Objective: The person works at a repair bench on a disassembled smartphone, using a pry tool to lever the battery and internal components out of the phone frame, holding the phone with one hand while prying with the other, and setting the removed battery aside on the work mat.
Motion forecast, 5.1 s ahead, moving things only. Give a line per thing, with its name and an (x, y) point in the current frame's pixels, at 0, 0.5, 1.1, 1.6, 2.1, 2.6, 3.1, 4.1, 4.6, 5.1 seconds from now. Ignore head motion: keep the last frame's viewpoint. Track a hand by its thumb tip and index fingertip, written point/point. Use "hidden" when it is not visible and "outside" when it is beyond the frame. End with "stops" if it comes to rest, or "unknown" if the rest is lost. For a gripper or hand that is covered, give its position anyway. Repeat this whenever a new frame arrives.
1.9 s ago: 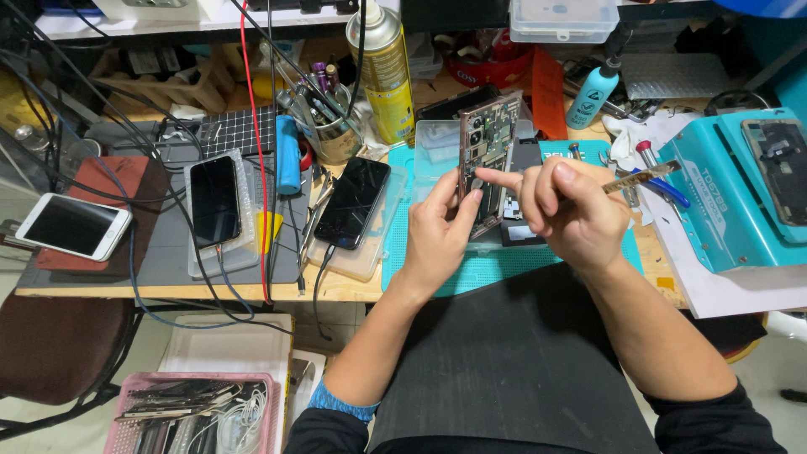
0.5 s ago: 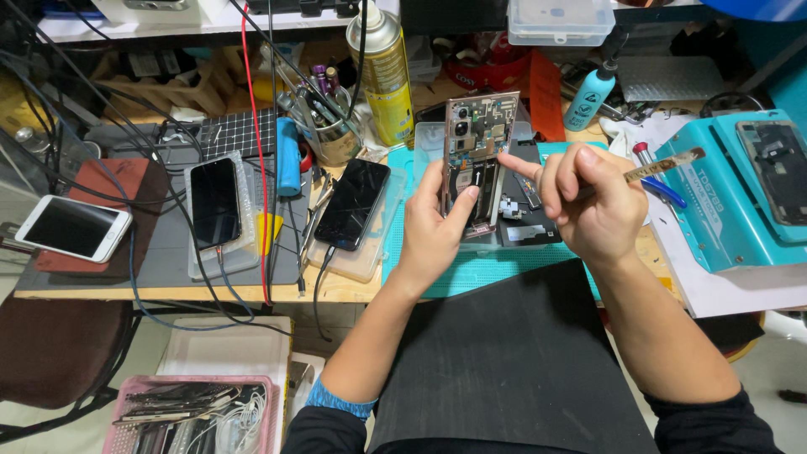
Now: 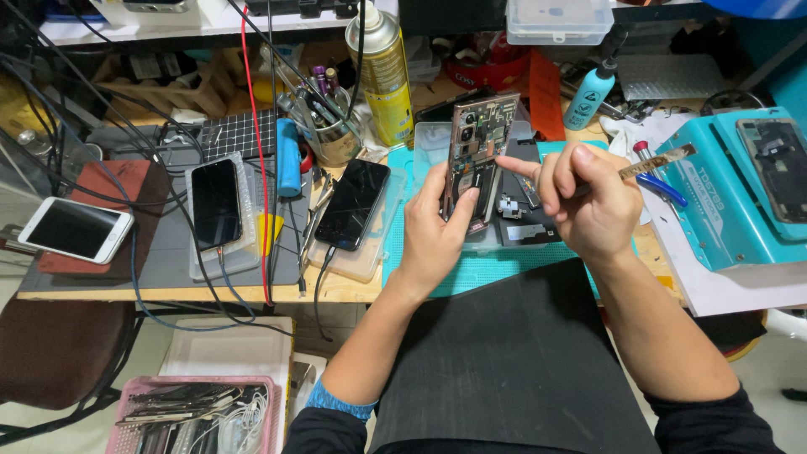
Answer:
disassembled bronze smartphone: (479, 161) (475, 168) (472, 173) (470, 170) (471, 169) (471, 177) (468, 177) (466, 181) (471, 186) (473, 190)
flat metal pry tool: (641, 168) (628, 167) (621, 167) (625, 178) (618, 186) (611, 166) (612, 167) (608, 189) (609, 184) (610, 198)
left hand: (474, 191)/(466, 164) (470, 194)/(465, 169) (468, 199)/(467, 172) (466, 196)/(460, 171) (469, 198)/(459, 170) (470, 203)/(464, 173) (466, 203)/(458, 174) (464, 208)/(456, 178) (468, 214)/(463, 183) (470, 218)/(468, 185)
right hand: (584, 145)/(576, 191) (576, 145)/(568, 189) (571, 147)/(562, 190) (568, 160)/(563, 205) (558, 166)/(558, 212) (560, 150)/(558, 195) (563, 150)/(559, 197) (553, 171)/(553, 216) (557, 165)/(551, 208) (557, 178)/(554, 220)

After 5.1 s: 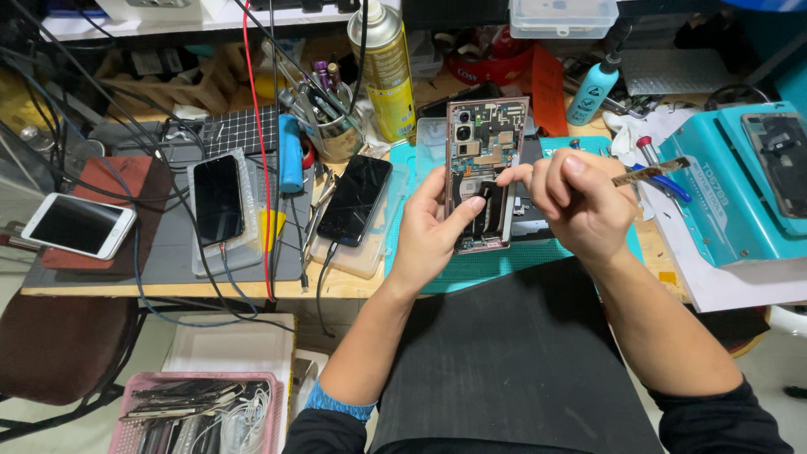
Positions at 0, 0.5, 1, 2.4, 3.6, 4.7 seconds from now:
disassembled bronze smartphone: (484, 173) (484, 173) (475, 162) (464, 148) (436, 131) (425, 127)
flat metal pry tool: (634, 177) (635, 181) hidden hidden hidden (552, 175)
left hand: (481, 201)/(478, 167) (476, 200)/(479, 171) (469, 197)/(469, 156) (451, 166)/(462, 140) (442, 159)/(435, 122) (426, 158)/(422, 127)
right hand: (576, 155)/(572, 202) (581, 156)/(571, 205) (491, 164)/(477, 151) (488, 206)/(485, 193) (465, 188)/(467, 180) (511, 169)/(514, 215)

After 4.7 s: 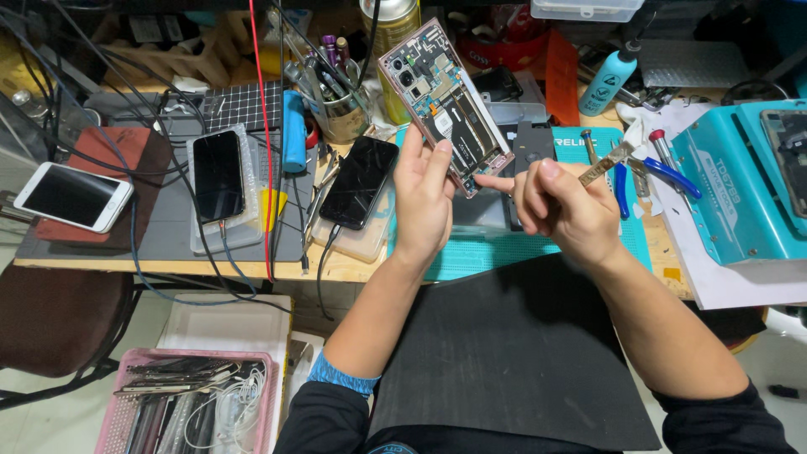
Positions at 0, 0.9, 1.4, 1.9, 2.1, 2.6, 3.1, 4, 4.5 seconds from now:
disassembled bronze smartphone: (445, 106) (449, 113) (449, 115) (472, 121) (475, 115) (450, 137) (401, 139) (416, 145) (452, 143)
flat metal pry tool: (600, 168) (583, 133) (585, 128) (528, 124) (528, 113) (554, 80) (531, 77) (488, 119) hidden
thin black flex cable: hidden hidden hidden hidden hidden (484, 152) (480, 183) (480, 183) hidden
left hand: (444, 142)/(441, 106) (449, 146)/(446, 109) (448, 148)/(446, 112) (476, 158)/(475, 122) (485, 163)/(477, 120) (451, 161)/(450, 124) (384, 153)/(393, 126) (402, 156)/(412, 128) (436, 158)/(446, 128)
right hand: (550, 158)/(548, 213) (551, 120)/(552, 171) (548, 122)/(552, 169) (480, 157)/(486, 137) (482, 147)/(486, 137) (499, 123)/(507, 123) (496, 131)/(501, 117) (479, 147)/(480, 136) (498, 131)/(492, 125)

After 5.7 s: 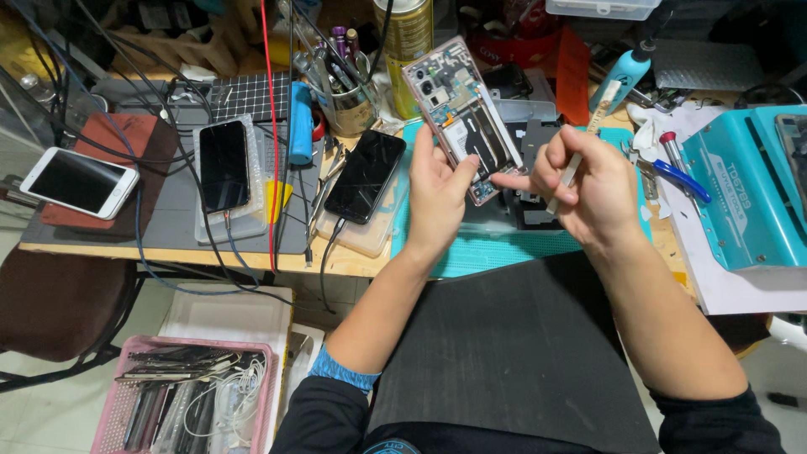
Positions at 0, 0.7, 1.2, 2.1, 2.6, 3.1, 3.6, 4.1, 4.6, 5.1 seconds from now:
disassembled bronze smartphone: (463, 120) (451, 114) (453, 119) (483, 141) (483, 144) (488, 144) (490, 144) (472, 138) (459, 134) (468, 136)
flat metal pry tool: (583, 145) (577, 149) (581, 146) (598, 133) (622, 121) (617, 124) (617, 126) (621, 133) (605, 138) (602, 143)
left hand: (476, 156)/(453, 112) (468, 153)/(439, 110) (462, 154)/(435, 112) (474, 166)/(475, 128) (483, 175)/(474, 126) (482, 176)/(475, 127) (486, 174)/(479, 126) (480, 163)/(464, 124) (472, 158)/(450, 117) (475, 169)/(455, 120)
right hand: (572, 124)/(563, 162) (565, 129)/(559, 165) (570, 126)/(561, 162) (576, 120)/(542, 143) (602, 111)/(565, 143) (600, 115)/(563, 144) (601, 116)/(563, 152) (611, 120)/(572, 170) (589, 128)/(559, 179) (584, 138)/(555, 175)

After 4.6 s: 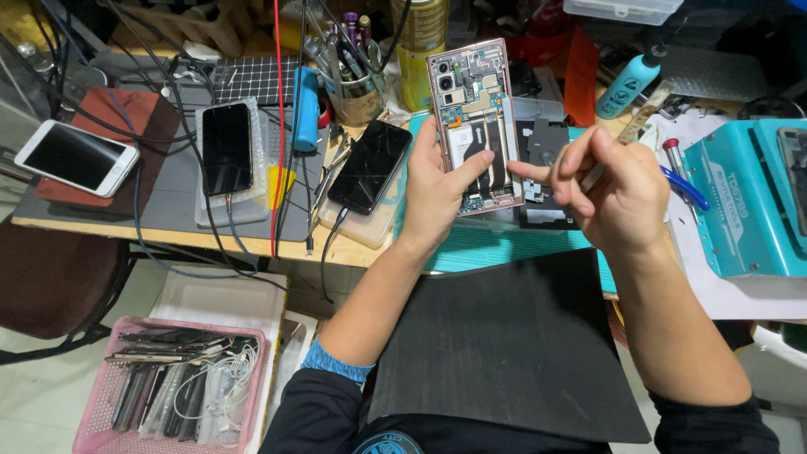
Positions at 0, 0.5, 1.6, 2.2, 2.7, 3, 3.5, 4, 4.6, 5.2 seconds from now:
disassembled bronze smartphone: (475, 127) (484, 131) (484, 141) (483, 131) (475, 125) (465, 128) (497, 126) (474, 116) (367, 94) (348, 96)
flat metal pry tool: (624, 139) (623, 147) (581, 131) (596, 146) (592, 134) (591, 212) hidden hidden hidden (419, 149)
small brass screwdriver: hidden hidden hidden hidden hidden hidden (538, 194) (506, 163) (420, 168) (404, 178)
left hand: (488, 153)/(467, 110) (490, 163)/(472, 113) (474, 156)/(477, 123) (474, 154)/(475, 107) (474, 155)/(466, 98) (456, 140)/(459, 97) (464, 106)/(514, 108) (443, 99)/(494, 102) (333, 99)/(387, 79) (315, 106)/(370, 80)
right hand: (608, 129)/(575, 177) (602, 138)/(570, 174) (531, 146)/(532, 136) (596, 126)/(546, 149) (594, 123)/(543, 152) (575, 121)/(568, 127) (553, 170)/(555, 164) (496, 160)/(508, 166) (413, 171)/(427, 167) (399, 181)/(388, 165)

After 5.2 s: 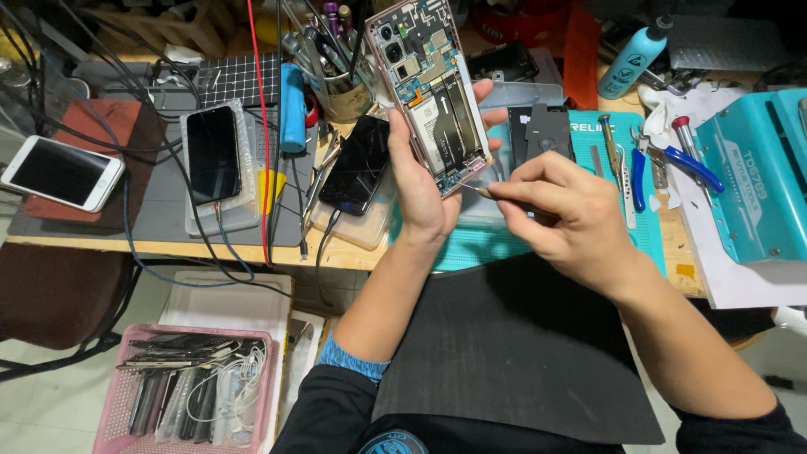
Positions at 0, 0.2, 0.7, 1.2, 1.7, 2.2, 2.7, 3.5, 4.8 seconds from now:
disassembled bronze smartphone: (430, 96) (429, 95) (435, 92) (437, 86) (438, 84) (440, 85) (426, 84) (425, 87) (396, 85)
small brass screwdriver: (512, 201) (511, 203) (510, 205) (499, 195) (487, 183) (487, 182) (523, 179) (575, 104) (495, 69)
left hand: (387, 112)/(457, 72) (391, 114)/(462, 76) (403, 120)/(464, 84) (407, 118)/(462, 86) (408, 109)/(455, 84) (410, 109)/(459, 83) (397, 103)/(448, 75) (396, 99)/(444, 74) (364, 95)/(412, 69)
right hand: (505, 205)/(493, 185) (499, 205)/(488, 187) (495, 205)/(485, 187) (483, 196)/(488, 183) (491, 172)/(489, 185) (487, 185)/(482, 176) (509, 186)/(500, 177) (562, 99)/(555, 108) (464, 42)/(463, 60)

